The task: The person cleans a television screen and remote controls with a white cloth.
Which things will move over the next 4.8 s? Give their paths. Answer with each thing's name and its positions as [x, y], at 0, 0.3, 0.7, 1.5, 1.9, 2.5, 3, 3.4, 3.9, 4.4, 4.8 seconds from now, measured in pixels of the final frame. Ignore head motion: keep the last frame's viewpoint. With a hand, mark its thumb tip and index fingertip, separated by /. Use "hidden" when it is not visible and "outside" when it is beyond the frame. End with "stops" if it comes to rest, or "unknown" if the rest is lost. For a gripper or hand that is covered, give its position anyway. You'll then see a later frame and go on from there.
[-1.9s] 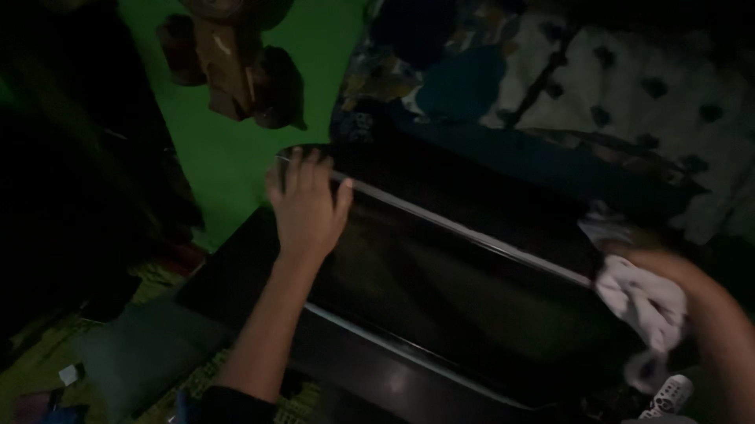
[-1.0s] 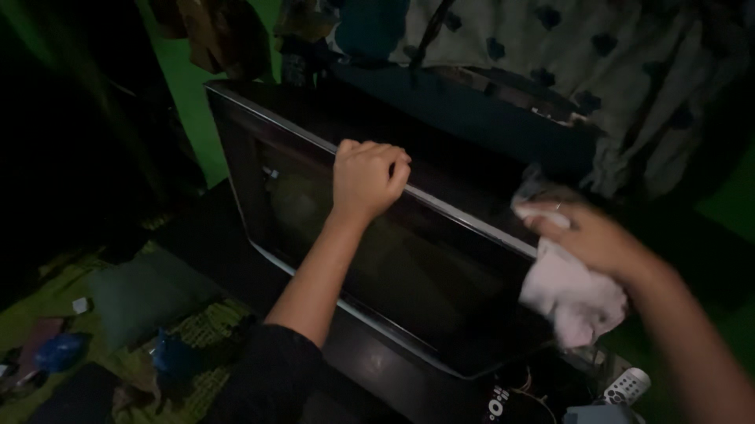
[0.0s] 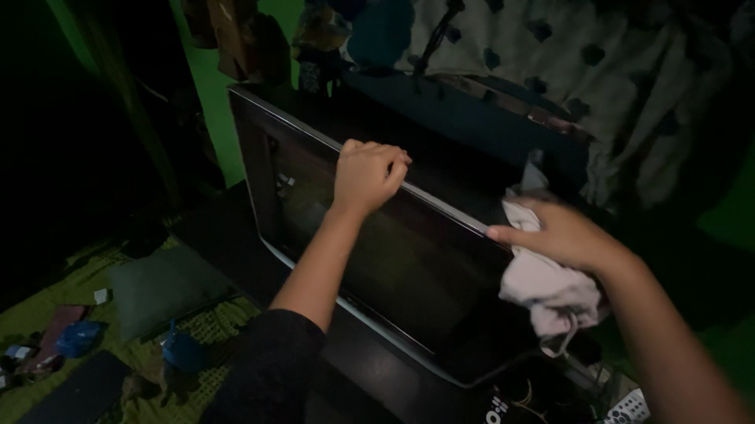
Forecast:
white cloth: [545, 273] [548, 279] [506, 255] [362, 177] [354, 175] [345, 174] [514, 273] [529, 262] [550, 274] [560, 286] [479, 260]
left hand: [400, 155]/[405, 162] [398, 155]/[401, 162] [401, 159]/[397, 165] [298, 79]/[296, 82] [302, 78]/[295, 94] [306, 79]/[295, 99] [302, 87]/[288, 113] [361, 120]/[337, 111] [390, 126]/[371, 110] [380, 111]/[363, 121] [377, 121]/[361, 111]
right hand: [492, 241]/[509, 210] [508, 272]/[503, 236] [471, 210]/[480, 208] [343, 136]/[348, 132] [336, 136]/[339, 130] [337, 130]/[345, 127] [518, 235]/[508, 221] [519, 220]/[523, 228] [533, 218]/[547, 226] [527, 243]/[546, 240] [455, 251]/[463, 245]

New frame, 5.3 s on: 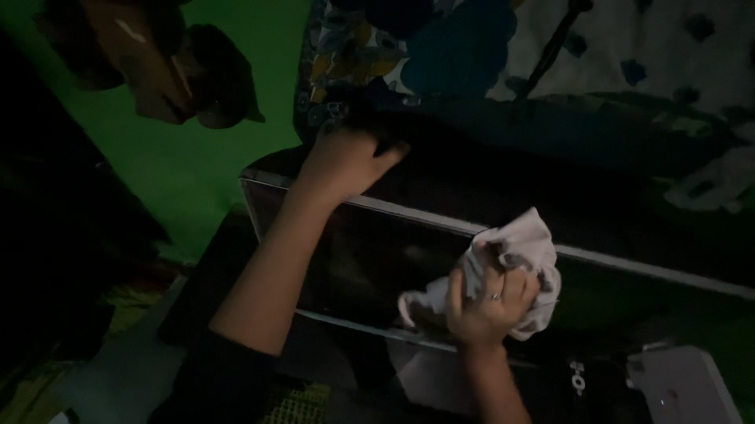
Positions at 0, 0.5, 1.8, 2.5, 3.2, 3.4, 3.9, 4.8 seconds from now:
white cloth: [501, 273] [511, 265] [728, 323] [497, 270] [397, 239] [311, 206] [632, 311] [676, 333]
left hand: [402, 152]/[369, 168] [402, 159]/[372, 166] [350, 141]/[338, 164] [332, 159]/[322, 162] [243, 150]/[274, 142] [259, 152]/[273, 143] [242, 155]/[264, 150] [479, 247]/[474, 219]
right hand: [466, 272]/[487, 255] [479, 259]/[498, 252] [680, 303]/[685, 294] [449, 254]/[459, 235] [365, 216]/[364, 196] [274, 196]/[271, 175] [602, 279]/[610, 270] [631, 326]/[635, 312]

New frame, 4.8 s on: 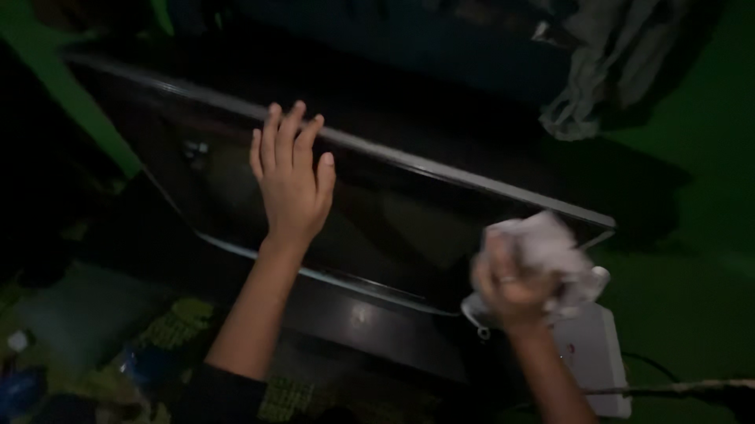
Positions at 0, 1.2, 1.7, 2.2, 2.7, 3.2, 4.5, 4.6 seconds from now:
white cloth: [543, 265] [364, 286] [363, 225] [376, 203] [339, 188] [251, 173] [225, 264] [236, 266]
left hand: [326, 156]/[321, 125] [246, 325]/[240, 309] [208, 333]/[206, 319] [191, 306]/[196, 300] [154, 305]/[165, 298] [103, 261]/[123, 258] [75, 281]/[90, 290] [75, 285]/[89, 297]
right hand: [505, 260]/[507, 243] [357, 275]/[341, 261] [333, 247]/[326, 222] [340, 216]/[332, 202] [304, 205]/[282, 190] [245, 218]/[219, 203] [207, 268]/[195, 255] [218, 271]/[206, 258]

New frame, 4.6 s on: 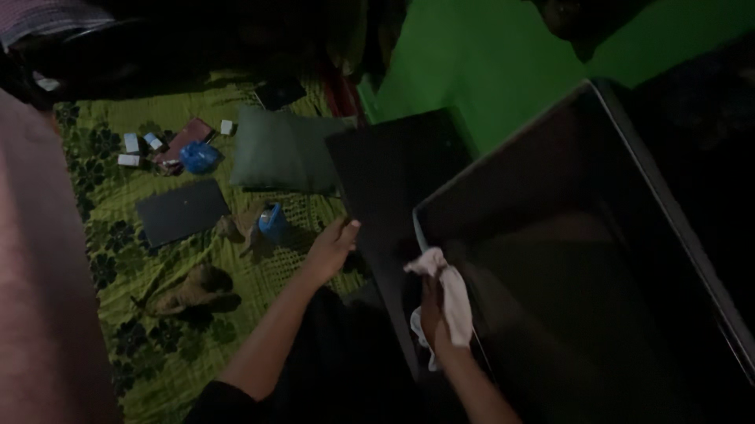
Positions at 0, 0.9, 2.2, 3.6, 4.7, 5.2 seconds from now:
white cloth: [445, 300] [474, 387] [423, 364] [428, 183] [450, 152] [456, 156]
left hand: [360, 222]/[346, 220] [363, 349]/[354, 330] [338, 345]/[335, 332] [279, 124]/[280, 126] [285, 91]/[285, 89] [267, 112]/[265, 102]
right hand: [430, 289]/[430, 267] [463, 388]/[465, 354] [396, 369]/[410, 344] [407, 175]/[422, 167] [418, 132]/[426, 124] [394, 135]/[398, 121]

